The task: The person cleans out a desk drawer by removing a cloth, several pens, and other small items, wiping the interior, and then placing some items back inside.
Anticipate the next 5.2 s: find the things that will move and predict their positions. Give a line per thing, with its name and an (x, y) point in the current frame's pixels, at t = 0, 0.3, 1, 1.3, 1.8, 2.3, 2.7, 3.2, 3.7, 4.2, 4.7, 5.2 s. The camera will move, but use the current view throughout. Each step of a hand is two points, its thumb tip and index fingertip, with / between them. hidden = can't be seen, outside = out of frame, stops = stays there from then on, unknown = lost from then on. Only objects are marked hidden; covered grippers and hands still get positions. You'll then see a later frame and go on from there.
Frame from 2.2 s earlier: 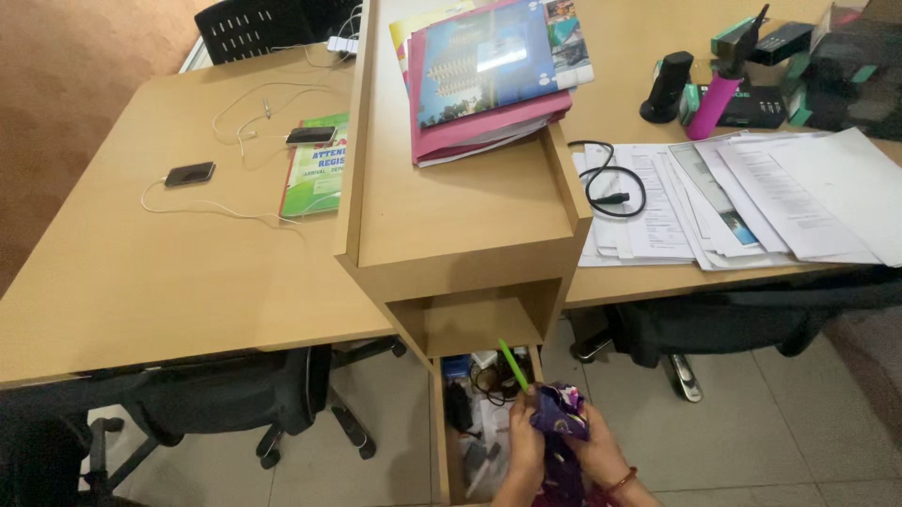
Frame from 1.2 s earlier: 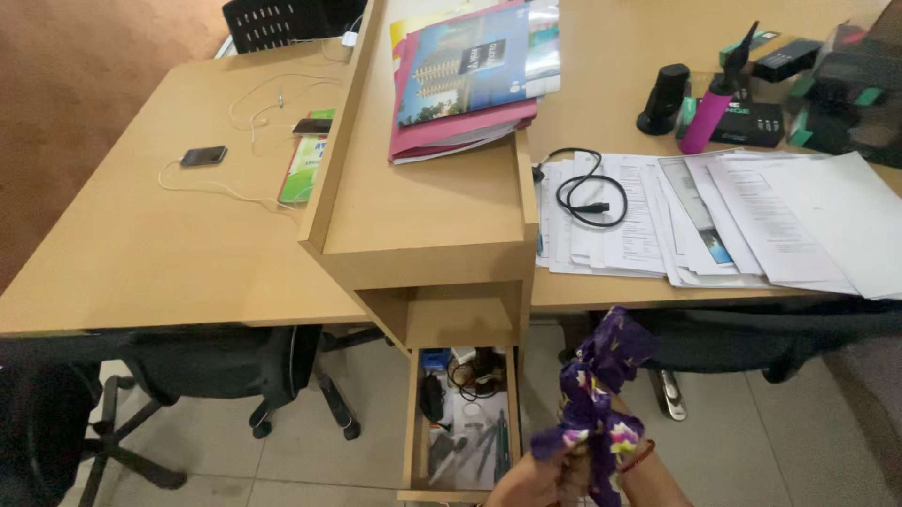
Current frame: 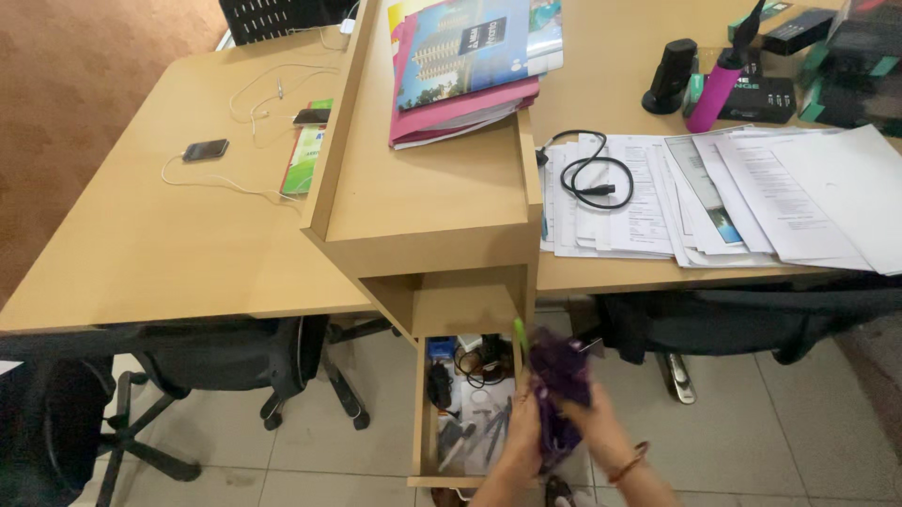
purple floral cloth: (558, 392) (532, 402) (541, 402) (534, 364) (506, 337) (512, 352) (558, 362) (548, 353) (524, 316) (478, 331) (490, 332) (523, 398)
bright green pen: (523, 342) (511, 357) (502, 354) (498, 314) (489, 297) (472, 312) (467, 317) (543, 350) (506, 367) (473, 383) (443, 397) (429, 416)
left hand: (531, 375)/(546, 359) (526, 396)/(530, 389) (522, 367)/(515, 350) (523, 357)/(512, 339) (504, 333)/(500, 323) (508, 330)/(504, 322) (477, 332)/(484, 322) (554, 372)/(563, 378) (530, 355)/(529, 353) (480, 356)/(485, 352) (451, 413)/(460, 420) (437, 419)/(436, 417)
right hand: (558, 400)/(566, 367) (559, 418)/(551, 372) (561, 396)/(554, 365) (542, 354)/(544, 321) (518, 343)/(522, 307) (538, 349)/(527, 310) (567, 323)/(565, 317) (558, 336)/(550, 332) (528, 295)/(523, 293) (470, 312)/(473, 301) (489, 330)/(496, 317) (518, 380)/(520, 373)

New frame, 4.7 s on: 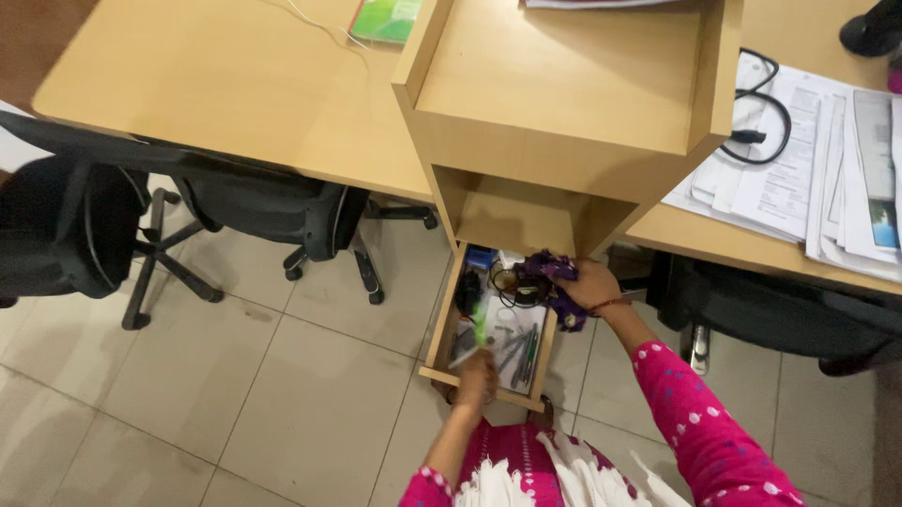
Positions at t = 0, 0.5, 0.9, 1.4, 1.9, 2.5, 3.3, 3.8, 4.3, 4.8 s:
purple floral cloth: (552, 282) (563, 357) (515, 364) (562, 363) (600, 386) (583, 412) (556, 432) (581, 410) (604, 382) (592, 394)
bright green pen: (481, 331) (459, 344) (489, 314) (528, 315) (552, 314) (568, 320) (570, 321) (565, 318) (553, 326) (584, 316)
left hand: (484, 350)/(491, 359) (466, 349)/(465, 345) (505, 343)/(502, 335) (545, 333)/(554, 328) (570, 330)/(579, 323) (595, 344)/(593, 339) (590, 345)/(595, 342) (589, 336)/(595, 337) (567, 337)/(580, 335) (595, 354)/(600, 350)
right hand: (554, 279)/(565, 267) (564, 338)/(566, 330) (512, 365)/(510, 344) (564, 349)/(550, 351) (608, 386)/(612, 328) (590, 364)/(587, 343) (573, 376)/(565, 381) (591, 369)/(583, 363) (636, 345)/(618, 343) (587, 382)/(576, 369)

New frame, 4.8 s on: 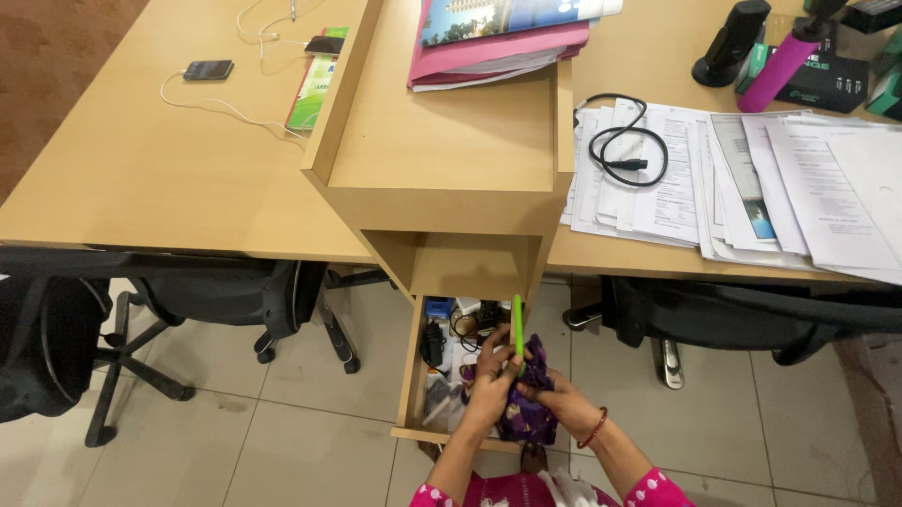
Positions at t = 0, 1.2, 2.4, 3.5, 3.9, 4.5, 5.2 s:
purple floral cloth: (528, 399) (526, 409) (464, 396) (480, 404) (500, 389) (523, 366) (525, 358)
bright green pen: (517, 330) (505, 340) (459, 368) (494, 401) stops
left hand: (520, 360)/(526, 356) (508, 351)/(520, 362) (435, 380)/(445, 384) (457, 414)/(455, 407) (495, 378)/(503, 370) (490, 336)/(508, 337) (490, 333)/(500, 327)
right hand: (521, 388)/(513, 379) (529, 377)/(517, 372) (456, 378)/(457, 366) (474, 402)/(489, 391) (508, 372)/(511, 366) (546, 387)/(560, 352) (584, 350)/(572, 360)

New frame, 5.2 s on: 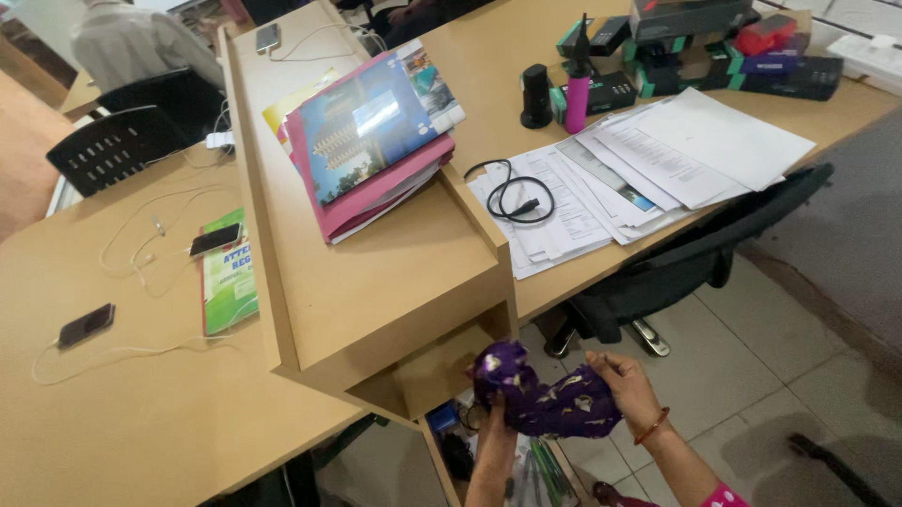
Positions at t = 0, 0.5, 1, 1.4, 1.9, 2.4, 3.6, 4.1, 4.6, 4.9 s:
purple floral cloth: (547, 396) (536, 395) (577, 327) (600, 324) (593, 259) (593, 260) (554, 370) (565, 395) (535, 488) (535, 492)
light blue pen: hidden hidden (481, 278) (481, 278) hidden hidden (547, 435) (488, 431) (464, 434) (471, 430)
left hand: (506, 393)/(506, 383) (512, 387)/(505, 361) (564, 350)/(539, 340) (548, 312)/(543, 293) (493, 246)/(485, 247) (482, 253)/(473, 247) (532, 382)/(538, 393) (480, 421)/(495, 435) (454, 427)/(473, 438) (460, 422)/(485, 432)
right hand: (588, 357)/(583, 371) (559, 411)/(551, 357) (620, 324)/(606, 282) (596, 313)/(583, 304) (582, 228)/(592, 212) (581, 224)/(591, 209) (528, 318)/(520, 341) (564, 320)/(548, 339) (519, 485)/(495, 431) (514, 498)/(496, 455)

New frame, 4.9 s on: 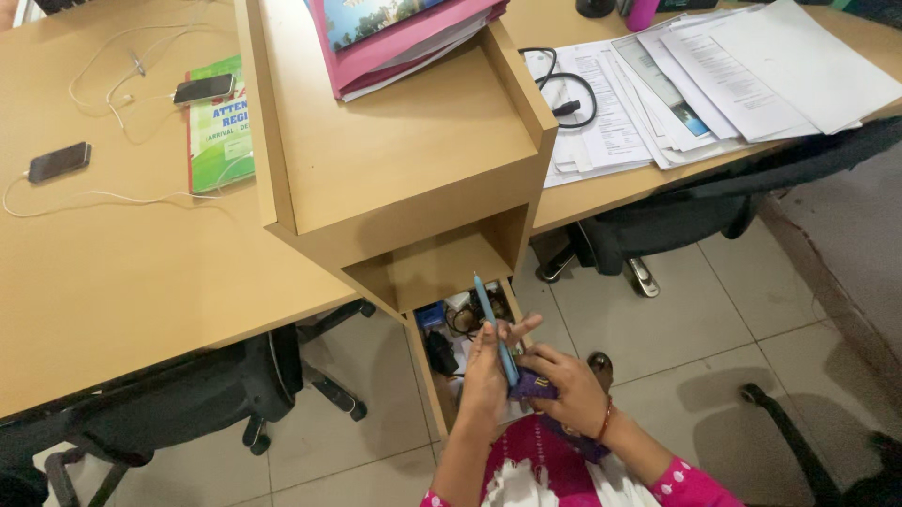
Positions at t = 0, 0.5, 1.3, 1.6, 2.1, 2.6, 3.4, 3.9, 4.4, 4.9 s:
purple floral cloth: (550, 401) (575, 388) (596, 384) (599, 401) (592, 409) (588, 397) (585, 383) (613, 377) (609, 388) (616, 421)
light blue pen: (496, 331) (535, 315) (542, 320) (559, 328) (564, 328) (538, 322) (520, 318) (554, 304) (575, 306) (571, 326)
left hand: (485, 322)/(509, 337) (521, 307)/(544, 326) (522, 304)/(536, 310) (544, 317)/(562, 326) (553, 316)/(596, 332) (522, 310)/(549, 341) (564, 327)/(569, 316) (529, 315)/(534, 289) (543, 327)/(529, 327) (529, 309)/(553, 287)
right hand: (526, 404)/(515, 361) (563, 388)/(550, 352) (589, 349)/(557, 324) (593, 388)/(559, 351) (565, 414)/(558, 379) (557, 411)/(561, 337) (570, 353)/(573, 339) (597, 317)/(589, 315) (596, 318)/(583, 305) (586, 347)/(563, 352)

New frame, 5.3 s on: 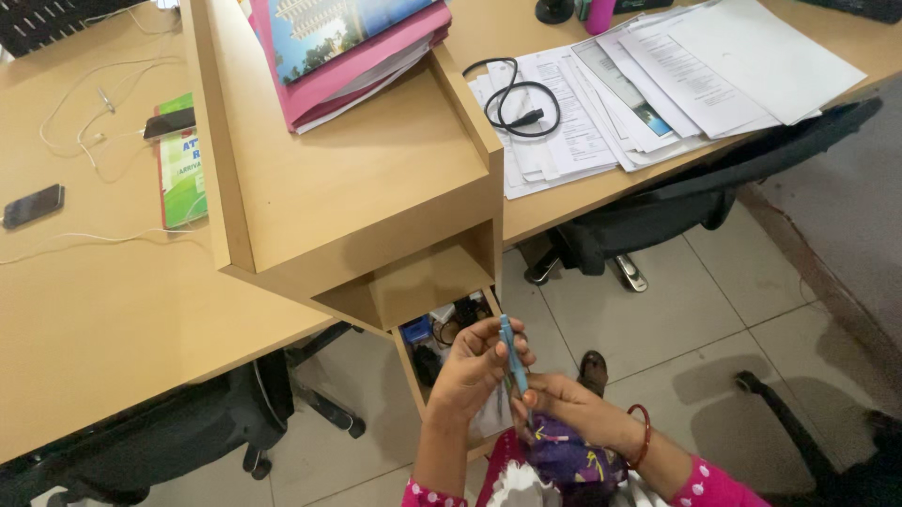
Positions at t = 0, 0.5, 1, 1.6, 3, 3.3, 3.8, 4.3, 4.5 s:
purple floral cloth: (571, 453) (549, 422) (555, 430) (575, 435) (546, 430) (545, 432) (546, 427) (553, 435) (554, 428)
light blue pen: (514, 358) (513, 347) (515, 346) (498, 358) (491, 357) (481, 355) (497, 343) stops
left hand: (504, 344)/(517, 325) (524, 336)/(502, 325) (502, 332)/(504, 318) (486, 311)/(473, 309) (464, 314)/(498, 311) (450, 316)/(473, 316) (489, 321)/(473, 306) (491, 329)/(478, 310) (484, 329)/(484, 318)
right hand: (528, 392)/(526, 418) (520, 376)/(518, 369) (518, 376)/(513, 375) (521, 381)/(505, 402) (513, 392)/(508, 382) (512, 396)/(511, 387) (519, 386)/(513, 378) (525, 390)/(518, 384) (526, 390)/(521, 379)

